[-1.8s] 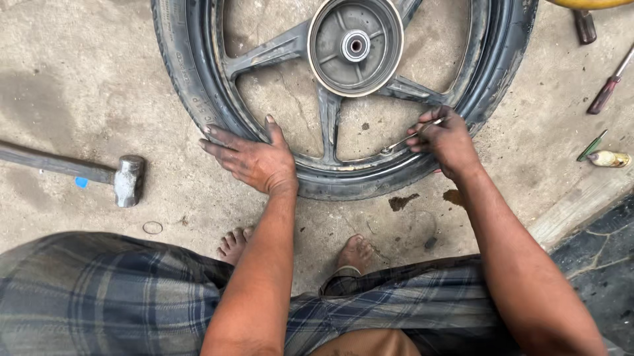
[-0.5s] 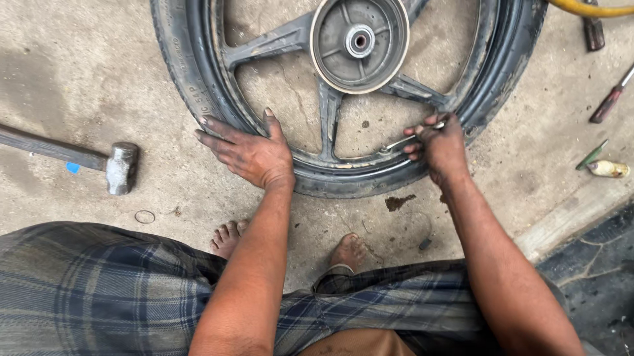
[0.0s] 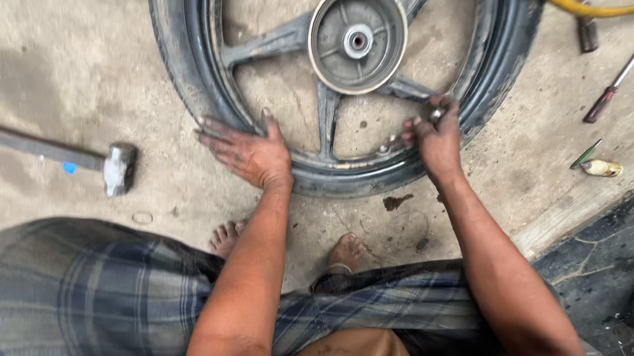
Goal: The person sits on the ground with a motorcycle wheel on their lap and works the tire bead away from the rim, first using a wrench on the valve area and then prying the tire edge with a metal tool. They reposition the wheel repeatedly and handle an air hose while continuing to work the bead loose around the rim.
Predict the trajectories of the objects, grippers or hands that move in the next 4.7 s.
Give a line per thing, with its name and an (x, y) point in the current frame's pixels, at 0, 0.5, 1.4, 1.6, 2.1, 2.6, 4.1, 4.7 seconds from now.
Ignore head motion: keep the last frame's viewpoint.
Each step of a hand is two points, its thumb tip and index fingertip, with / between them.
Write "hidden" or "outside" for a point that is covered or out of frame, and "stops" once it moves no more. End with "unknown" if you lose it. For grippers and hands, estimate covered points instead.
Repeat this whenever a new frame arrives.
small silver wrench: (412, 131) (409, 136) (357, 151) (342, 135) (412, 136) hidden (413, 134) (413, 132)
right hand: (419, 126)/(427, 104) (416, 125)/(420, 116) (343, 169)/(329, 160) (348, 141)/(342, 127) (425, 124)/(427, 118) (342, 157)/(336, 151) (433, 125)/(431, 113) (388, 150)/(392, 154)

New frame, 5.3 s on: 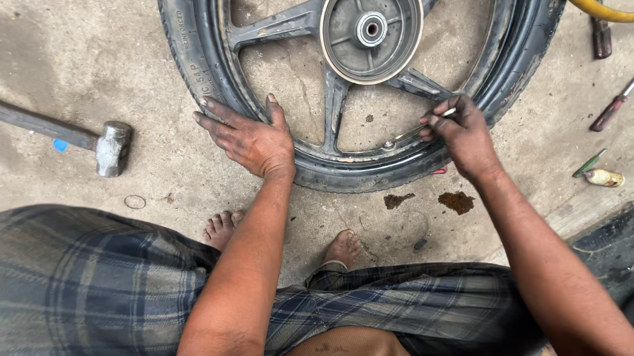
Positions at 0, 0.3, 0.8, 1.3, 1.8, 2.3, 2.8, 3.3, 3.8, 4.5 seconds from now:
small silver wrench: (420, 128) (418, 136) (422, 125) (414, 133) (419, 134) (405, 141) (388, 113) (416, 135) stops
left hand: (271, 98)/(203, 102) (272, 99)/(206, 103) (274, 100)/(202, 105) (270, 98)/(202, 103) (276, 103)/(208, 105) (281, 106)/(212, 111) (274, 99)/(207, 104) (270, 98)/(201, 102) (272, 101)/(205, 104) (272, 106)/(204, 107)
right hand: (434, 113)/(438, 109) (439, 130)/(439, 123) (411, 131)/(412, 116) (433, 123)/(427, 117) (430, 116)/(424, 118) (422, 147)/(406, 144) (392, 127)/(383, 107) (422, 129)/(422, 128) (437, 138)/(430, 132) (427, 124)/(427, 116)

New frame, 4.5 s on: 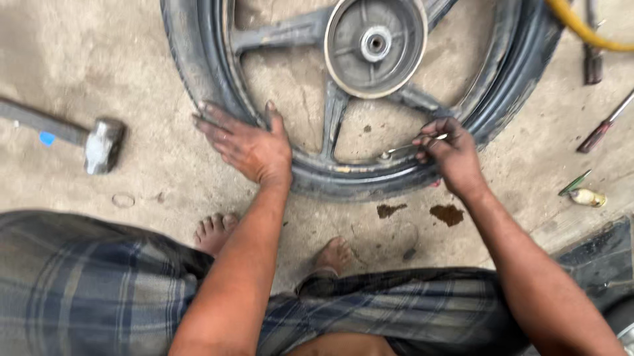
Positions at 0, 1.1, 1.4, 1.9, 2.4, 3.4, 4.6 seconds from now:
motorcycle wheel with black tire: (375, 44) (377, 42) (375, 42) (367, 47) (356, 64) (358, 74) (385, 33)
small silver wrench: (413, 145) (371, 156) (400, 134) (542, 79) hidden hidden (425, 136)
left hand: (270, 110)/(200, 107) (271, 107)/(202, 107) (269, 105)/(200, 107) (263, 109)/(188, 109) (252, 128)/(189, 130) (251, 137)/(196, 141) (266, 104)/(209, 89)
right hand: (423, 137)/(423, 129) (345, 174)/(345, 173) (415, 137)/(416, 128) (516, 66)/(556, 62) (500, 72)/(526, 71) (497, 86)/(507, 90) (442, 130)/(444, 127)

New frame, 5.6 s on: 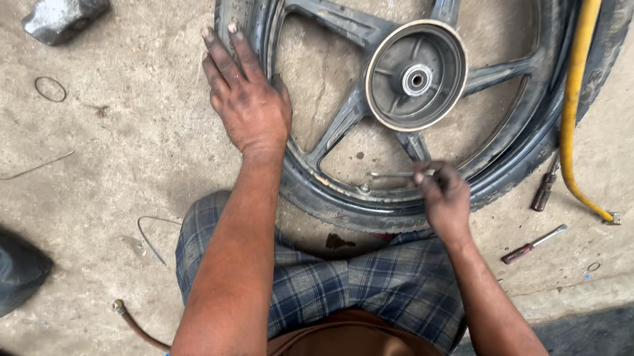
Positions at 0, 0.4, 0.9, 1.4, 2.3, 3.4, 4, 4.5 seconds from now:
small silver wrench: (401, 175) (389, 191) (393, 187) (333, 175) (393, 186) (393, 185) (383, 186) hidden
right hand: (422, 173)/(422, 164) (407, 207)/(402, 196) (412, 201)/(404, 185) (345, 185)/(330, 162) (416, 193)/(404, 185) (418, 192)/(407, 185) (406, 200)/(388, 188) (414, 145)/(406, 130)

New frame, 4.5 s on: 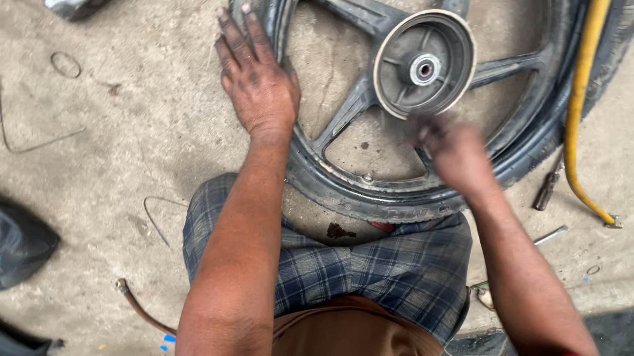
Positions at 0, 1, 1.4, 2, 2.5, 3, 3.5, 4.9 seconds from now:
small silver wrench: hidden hidden (396, 175) (365, 140) (390, 181) (392, 176) (393, 171) (385, 178)
right hand: (419, 137)/(411, 122) (327, 156)/(321, 153) (414, 188)/(411, 178) (375, 127)/(371, 106) (414, 196)/(409, 184) (360, 184)/(358, 181) (407, 181)/(404, 170) (403, 187)/(388, 170)

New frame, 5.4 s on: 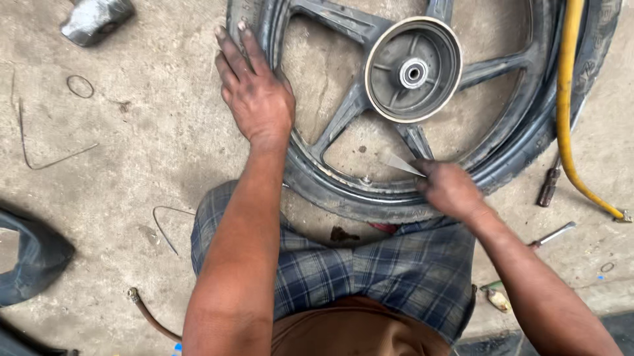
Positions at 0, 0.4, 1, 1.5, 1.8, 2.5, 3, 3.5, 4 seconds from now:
small silver wrench: (406, 166) (390, 179) (405, 106) (387, 180) (380, 165) (357, 116) (385, 183) (403, 87) (390, 180)
right hand: (416, 184)/(411, 161) (408, 183)/(402, 175) (429, 116)/(424, 98) (412, 192)/(401, 183) (332, 158)/(322, 150) (366, 128)/(366, 116) (402, 194)/(399, 182) (414, 120)/(417, 105) (413, 194)/(408, 179)

